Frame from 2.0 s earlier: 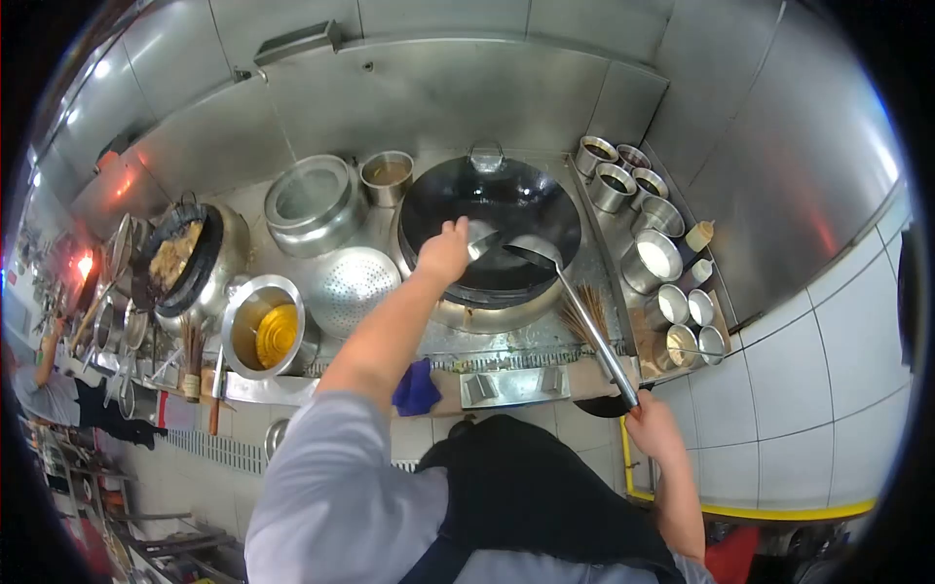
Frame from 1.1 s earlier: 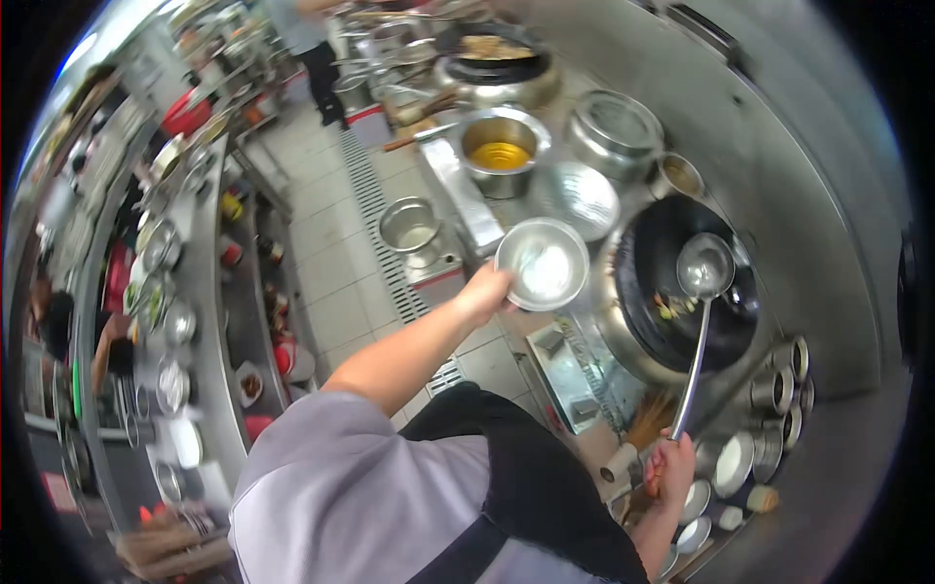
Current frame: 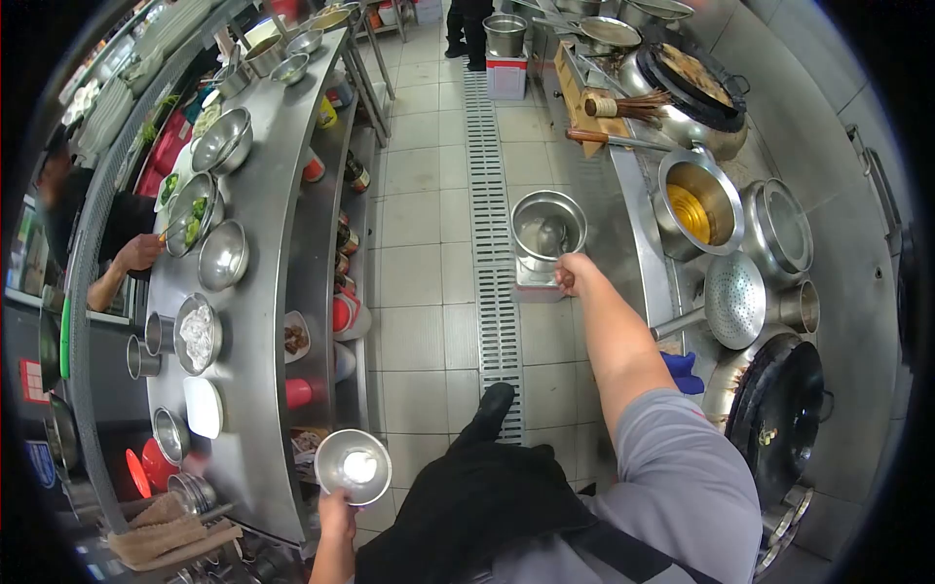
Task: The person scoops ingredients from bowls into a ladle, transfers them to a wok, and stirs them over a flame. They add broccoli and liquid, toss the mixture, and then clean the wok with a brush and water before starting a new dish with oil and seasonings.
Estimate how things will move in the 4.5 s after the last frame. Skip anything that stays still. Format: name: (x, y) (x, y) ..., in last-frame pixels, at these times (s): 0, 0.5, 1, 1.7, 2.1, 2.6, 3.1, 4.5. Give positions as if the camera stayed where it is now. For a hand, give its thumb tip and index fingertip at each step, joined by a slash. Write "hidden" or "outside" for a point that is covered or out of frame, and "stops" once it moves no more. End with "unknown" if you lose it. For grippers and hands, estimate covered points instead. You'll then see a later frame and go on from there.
long steel ladle with wooden handle: (557, 248) (571, 264) (703, 356) (754, 536) (754, 551) outside (740, 486) (751, 474)
small steel bowl: (354, 467) (244, 476) hidden hidden hidden hidden hidden hidden
left hand: (343, 491)/(339, 476) (246, 491)/(251, 486) (484, 432)/(481, 434) (581, 478)/(585, 466) (569, 442)/(568, 430) (525, 394)/(519, 385) (680, 538)/(677, 536) (642, 484)/(640, 479)
right hand: (558, 264)/(559, 266) (599, 305)/(588, 307) (738, 496)/(731, 492) outside/(725, 581) outside outside (696, 582)/(697, 579) outside

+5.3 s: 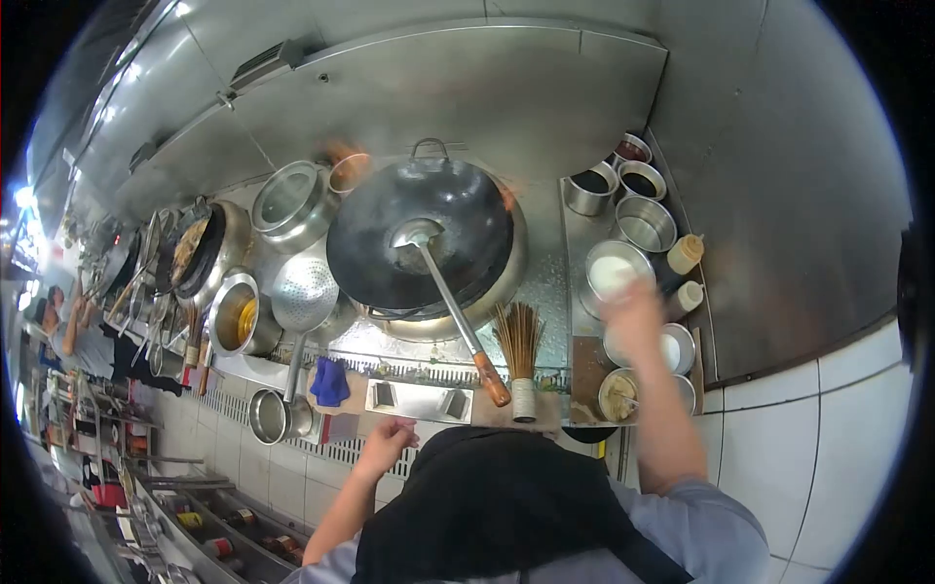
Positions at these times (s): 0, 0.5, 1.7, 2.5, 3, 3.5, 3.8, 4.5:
long steel ladle with wooden handle: (443, 288) (465, 255) (606, 155) (472, 251) (541, 212) (613, 220) (624, 206) (542, 208)
left hand: (407, 429)/(413, 423) (392, 435)/(395, 431) (397, 506)/(395, 508) (382, 471)/(383, 471) (376, 483)/(375, 484) stops
right hand: (611, 301)/(628, 280) (545, 339)/(551, 334) (606, 188)/(609, 195) (511, 319)/(514, 321) (566, 306)/(567, 307) (615, 276)/(615, 280) (626, 270)/(626, 272) (584, 301)/(584, 303)

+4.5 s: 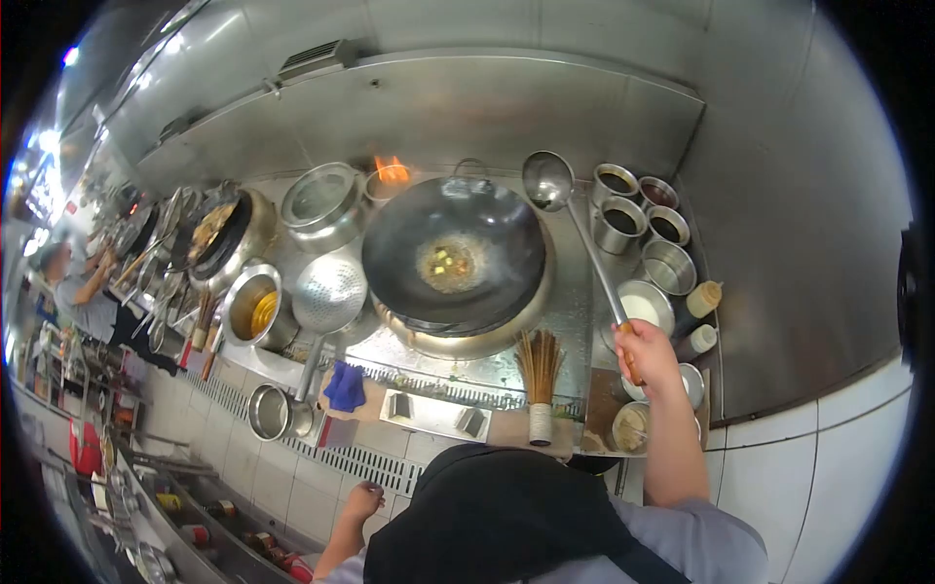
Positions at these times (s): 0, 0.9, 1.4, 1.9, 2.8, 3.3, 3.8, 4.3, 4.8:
long steel ladle with wooden handle: (586, 242) (612, 233) (687, 264) (697, 255) (579, 243) (486, 292) (504, 356) (534, 422) (538, 433)
small metal seasoning spoon: (647, 434) (647, 434) (647, 434) (647, 434) (647, 434) (647, 434) (648, 436) (668, 389) (665, 386)
left hand: (380, 489)/(379, 490) (380, 492)/(378, 493) (388, 493)/(384, 492) (389, 498)/(387, 498) (408, 443)/(412, 440) (475, 378)/(478, 364) (418, 406)/(408, 403) (458, 451)/(451, 429) (472, 457)/(467, 442)
right hand: (619, 332)/(618, 334) (625, 323)/(624, 327) (681, 303)/(679, 307) (692, 294)/(692, 299) (603, 349)/(599, 345) (479, 430)/(490, 418) (668, 439)/(665, 437) (678, 393)/(672, 392) (689, 392)/(680, 391)

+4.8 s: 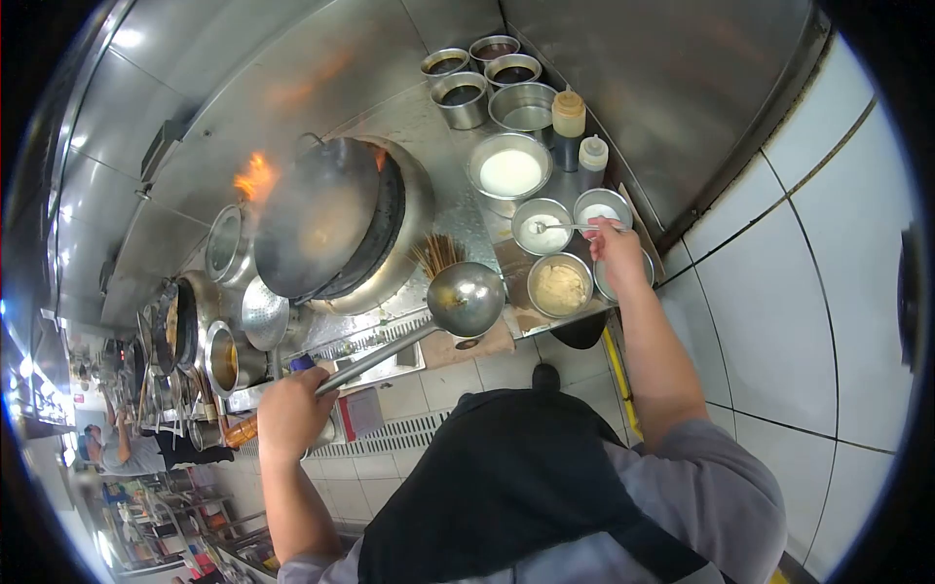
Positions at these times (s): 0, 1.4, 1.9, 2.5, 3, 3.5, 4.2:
long steel ladle with wooden handle: (397, 345) (423, 352) (432, 343) (435, 344) (432, 326) (373, 204) (312, 256)
small metal seasoning spoon: (561, 226) (622, 270) (636, 268) (642, 272) (609, 272) (587, 284) (587, 284)
left hand: (334, 393)/(325, 381) (349, 393)/(343, 377) (350, 389)/(343, 368) (354, 389)/(347, 371) (361, 371)/(352, 351) (408, 263)/(396, 243) (313, 363)/(316, 351)
right hand: (599, 220)/(590, 223) (642, 260)/(630, 269) (658, 268)/(650, 275) (683, 269)/(669, 272) (616, 269)/(616, 260) (416, 322)/(415, 271) (345, 277)/(345, 280)

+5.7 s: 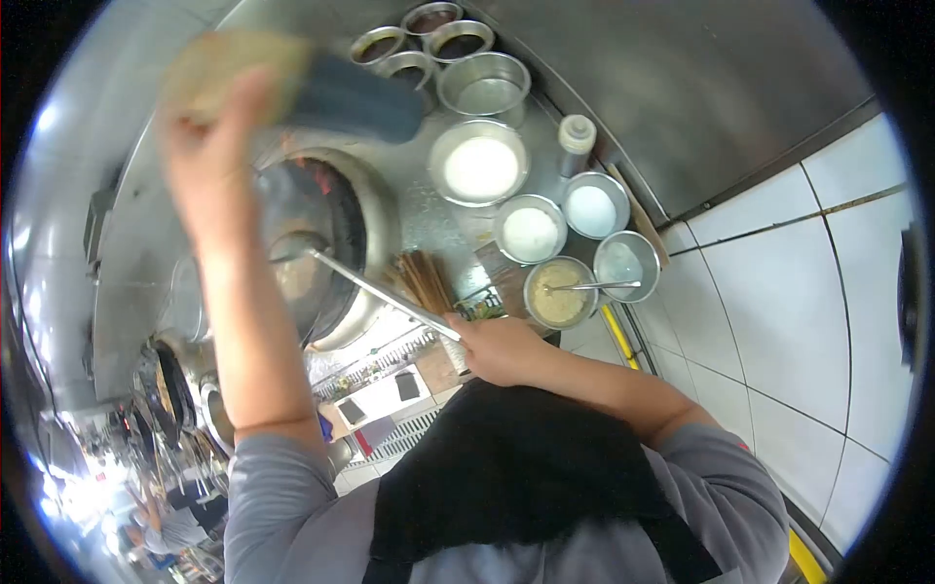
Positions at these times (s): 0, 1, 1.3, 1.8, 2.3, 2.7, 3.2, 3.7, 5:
long steel ladle with wooden handle: (365, 283) (264, 394) (258, 383) (293, 296) (305, 247) (337, 260) (297, 252) (295, 292) (174, 349)
yellow-topped squeeze bottle of dark sauce: (299, 88) (222, 385) (225, 386) (202, 346) (380, 91) (537, 93) (533, 109) stops
left hand: (253, 82)/(233, 59) (224, 385)/(219, 373) (234, 387)/(220, 373) (224, 360)/(199, 351) (414, 100)/(363, 68) (565, 98)/(525, 76) (448, 177)/(436, 154) (351, 480)/(353, 470) (311, 468)/(318, 466)
right hand: (473, 349)/(455, 315) (333, 445)/(336, 443) (322, 430)/(324, 424) (343, 345)/(341, 332) (419, 317)/(414, 285) (479, 314)/(474, 294) (385, 270)/(382, 255) (375, 323)/(367, 301) (213, 360)/(213, 355)

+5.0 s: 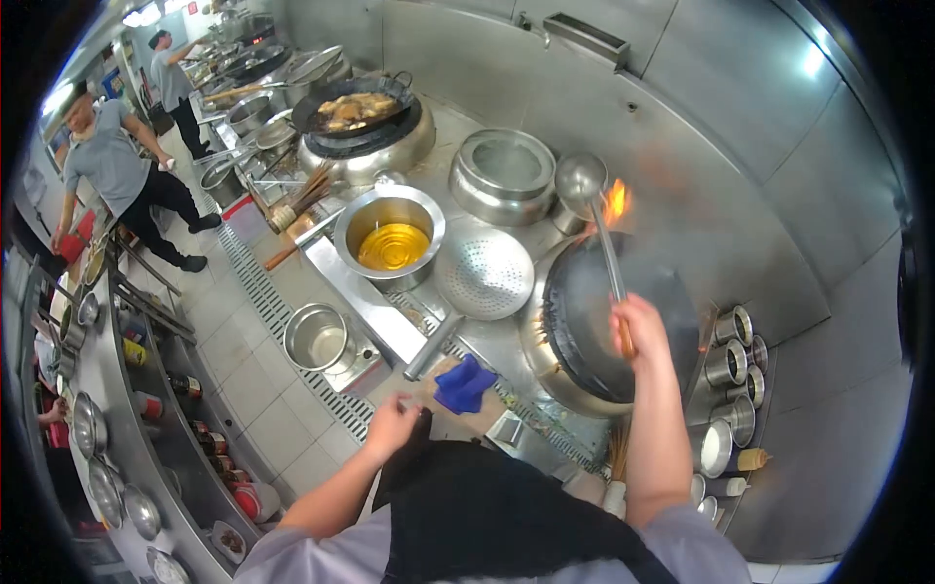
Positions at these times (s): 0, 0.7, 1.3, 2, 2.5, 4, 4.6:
long steel ladle with wooden handle: (602, 234) (517, 195) (660, 257) (720, 502) stops
large perforated steel skimmer: (484, 273) (492, 233) (498, 252) (576, 302) stops
left hand: (418, 403)/(408, 403) (471, 291)/(466, 295) (457, 308)/(452, 312) (610, 429)/(619, 419) (611, 463)/(615, 455) (609, 470)/(613, 462) (610, 470)/(615, 463)
right hand: (614, 307)/(614, 302) (527, 227)/(521, 229) (654, 331)/(665, 316) (675, 562)/(686, 550) (675, 568)/(679, 554) (671, 567)/(683, 553) (680, 567)/(684, 554)

